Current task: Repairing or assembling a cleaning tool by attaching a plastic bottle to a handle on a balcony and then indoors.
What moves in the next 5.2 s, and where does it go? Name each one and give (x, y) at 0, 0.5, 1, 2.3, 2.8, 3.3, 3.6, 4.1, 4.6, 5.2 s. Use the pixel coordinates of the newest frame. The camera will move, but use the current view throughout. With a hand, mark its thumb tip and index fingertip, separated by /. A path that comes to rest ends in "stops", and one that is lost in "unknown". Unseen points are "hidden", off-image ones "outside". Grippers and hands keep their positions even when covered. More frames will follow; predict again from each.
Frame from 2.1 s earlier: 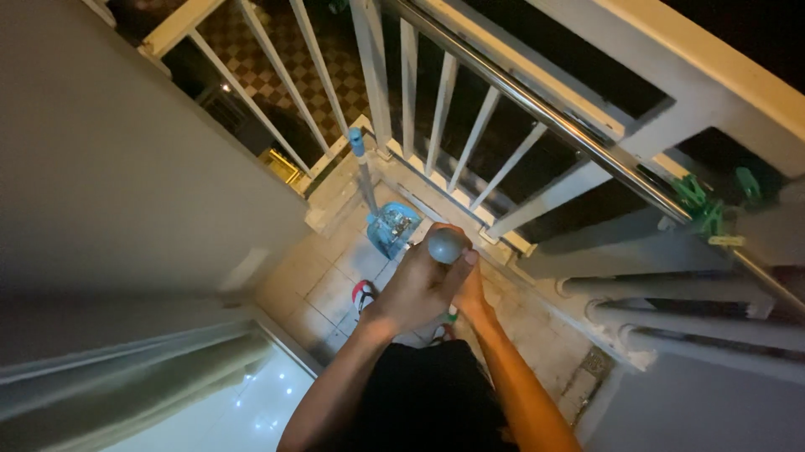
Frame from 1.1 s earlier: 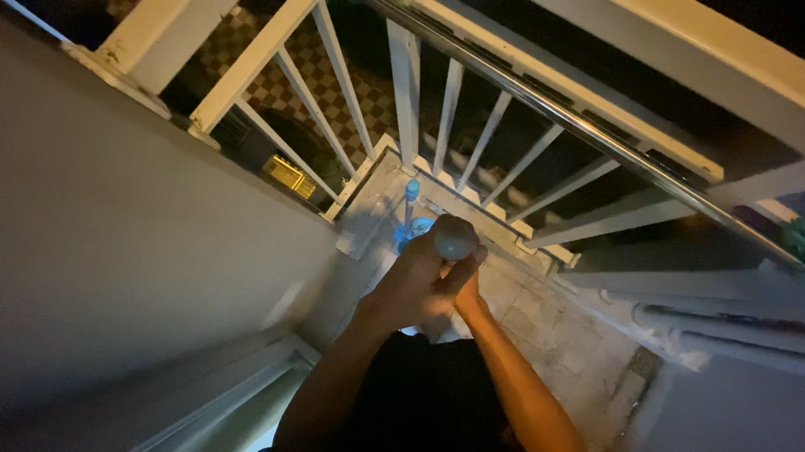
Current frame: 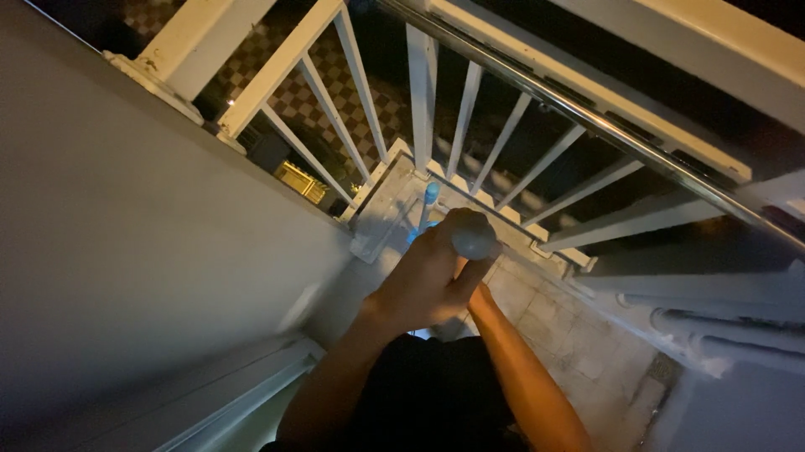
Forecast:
green broom with grey end cap: (472, 245) (533, 290) (628, 359) (568, 303) (530, 252) (491, 218) (473, 210) (486, 219) (588, 301) (634, 368)
left hand: (495, 259)/(496, 251) (554, 315)/(545, 305) (679, 403)/(667, 358) (643, 343)/(616, 339) (576, 268)/(563, 266) (523, 220)/(516, 219) (503, 215)/(494, 223) (520, 232)/(509, 236) (625, 327)/(619, 324) (699, 418)/(689, 389)
right hand: (498, 256)/(491, 247) (556, 299)/(547, 287) (647, 351)/(632, 331) (531, 297)/(534, 289) (498, 257)/(510, 248) (465, 227)/(468, 226) (462, 211)/(457, 214) (464, 212)/(462, 220) (593, 315)/(590, 307) (650, 369)/(643, 353)

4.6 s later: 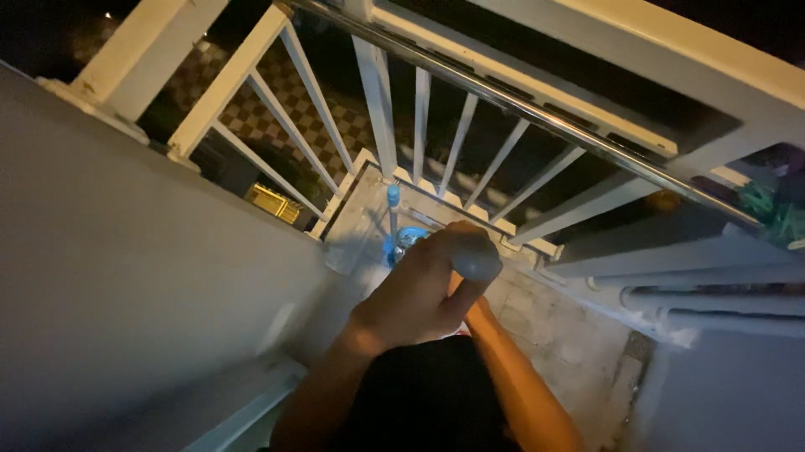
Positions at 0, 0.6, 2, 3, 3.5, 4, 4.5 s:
green broom with grey end cap: (474, 260) (530, 321) (427, 212) (404, 205) (437, 244) (497, 250) (530, 274)
left hand: (490, 276)/(483, 274) (574, 356)/(565, 330) (446, 207)/(439, 213) (398, 184)/(399, 179) (433, 222)/(425, 216) (537, 257)/(521, 262) (584, 291)/(575, 290)
right hand: (494, 276)/(491, 269) (557, 321)/(548, 307) (416, 234)/(423, 225) (395, 218)/(398, 221) (419, 248)/(426, 235) (512, 258)/(508, 255) (508, 272)/(510, 273)

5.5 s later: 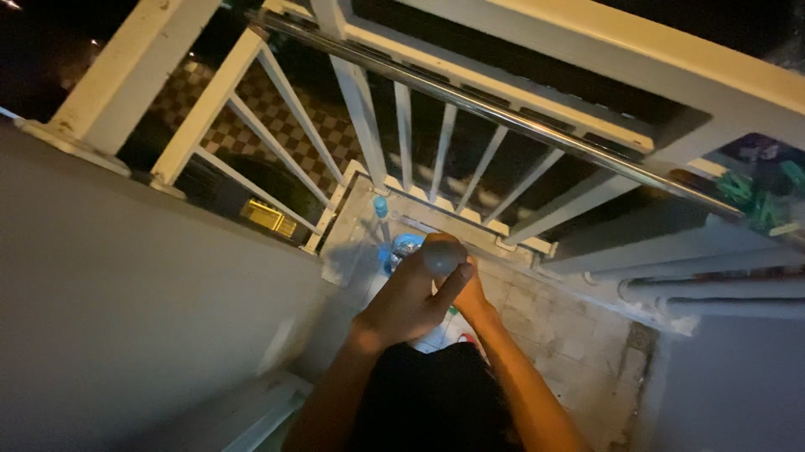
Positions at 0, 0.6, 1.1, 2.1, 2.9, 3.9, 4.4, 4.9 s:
green broom with grey end cap: (440, 261) (403, 240) (411, 243) (520, 280) (584, 293) (611, 278) (623, 260) (624, 242)
left hand: (469, 272)/(464, 284) (392, 216)/(392, 222) (398, 215)/(395, 215) (605, 305)/(594, 286) (720, 342)/(716, 315) (741, 278)/(740, 263) (743, 259)/(737, 238) (745, 244)/(733, 227)
right hand: (445, 257)/(440, 262) (372, 228)/(378, 225) (383, 228)/(390, 233) (518, 302)/(520, 296) (615, 328)/(612, 326) (637, 284)/(639, 280) (664, 272)/(659, 265) (678, 258)/(679, 238)

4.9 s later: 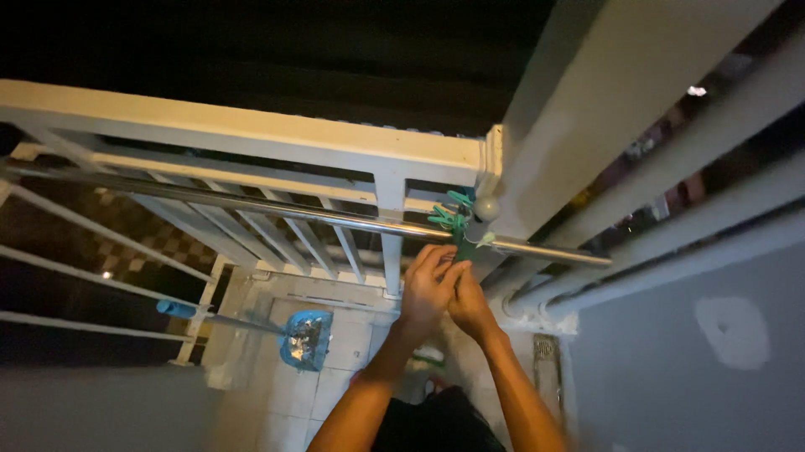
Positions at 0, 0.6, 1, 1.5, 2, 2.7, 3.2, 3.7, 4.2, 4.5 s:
green broom with grey end cap: (460, 260) (456, 253) (452, 257) (441, 291) stops
left hand: (464, 264)/(456, 249) (455, 259)/(451, 238) (451, 271)/(443, 248) (425, 332)/(415, 306) (317, 441)/(308, 412) outside outside (34, 436)/(26, 415) (61, 372)/(49, 358) (52, 338)/(31, 330)
right hand: (452, 281)/(449, 262) (453, 279)/(452, 259) (449, 292)/(449, 271) (443, 340)/(453, 311) (349, 427)/(336, 388) outside/(223, 414) outside/(136, 407) (92, 395)/(92, 357) (118, 348)/(96, 313) (71, 325)/(72, 290)

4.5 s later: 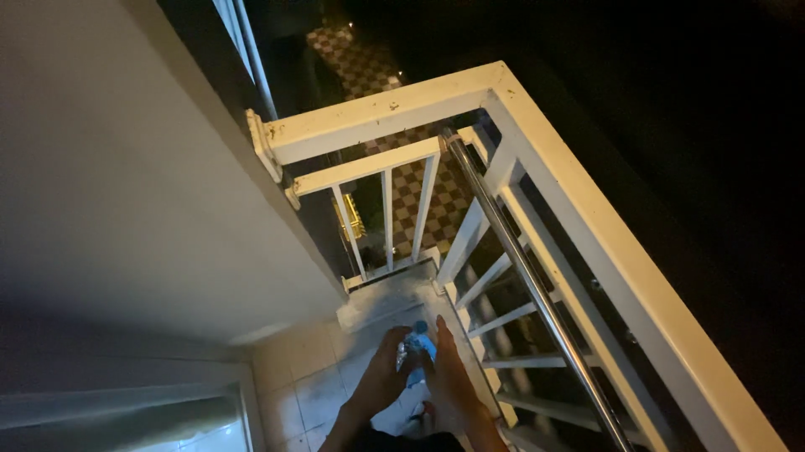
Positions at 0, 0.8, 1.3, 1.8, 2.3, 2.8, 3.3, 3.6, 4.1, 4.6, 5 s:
blue long-handled dustpan: (419, 345) (455, 339) (442, 351) (435, 391) outside outside outside outside outside outside outside
left hand: (415, 358)/(410, 331) (446, 343)/(449, 330) (435, 355)/(444, 344) (416, 390)/(434, 380) (408, 446)/(431, 440) outside outside outside outside outside outside
right hand: (421, 347)/(441, 317) (448, 336)/(453, 325) (440, 344)/(445, 333) (429, 386)/(440, 379) outside outside outside outside outside outside outside

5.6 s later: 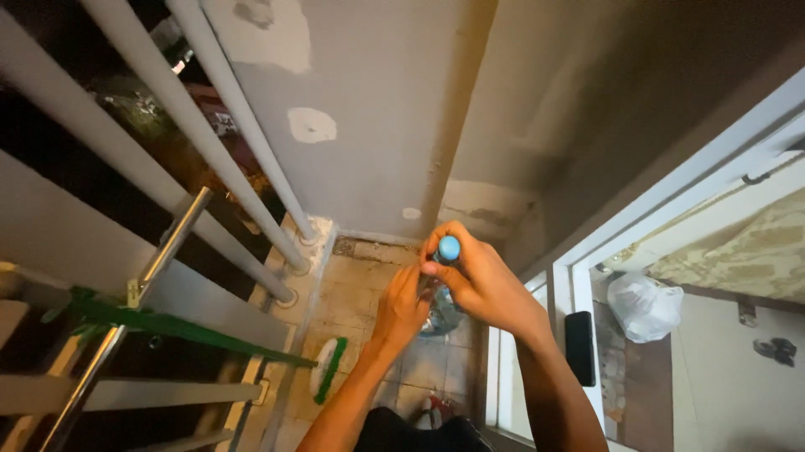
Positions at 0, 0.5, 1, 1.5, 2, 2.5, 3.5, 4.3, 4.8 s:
blue long-handled dustpan: (439, 301) (468, 267) (464, 242) (474, 214) (484, 218) (488, 222) (492, 226) stops
left hand: (428, 291)/(423, 267) (461, 254)/(455, 232) (460, 244)/(462, 223) (472, 237)/(481, 223) (482, 244)/(492, 233) (482, 264)/(495, 250) (485, 266)/(490, 252) (485, 264)/(497, 249) (480, 268)/(492, 257)
right hand: (426, 266)/(433, 252) (462, 234)/(471, 222) (474, 229)/(480, 214) (491, 236)/(500, 218) (502, 253)/(516, 234) (494, 289)/(503, 269) (516, 284)/(500, 276) (523, 287)/(505, 282) (518, 297)/(497, 293)

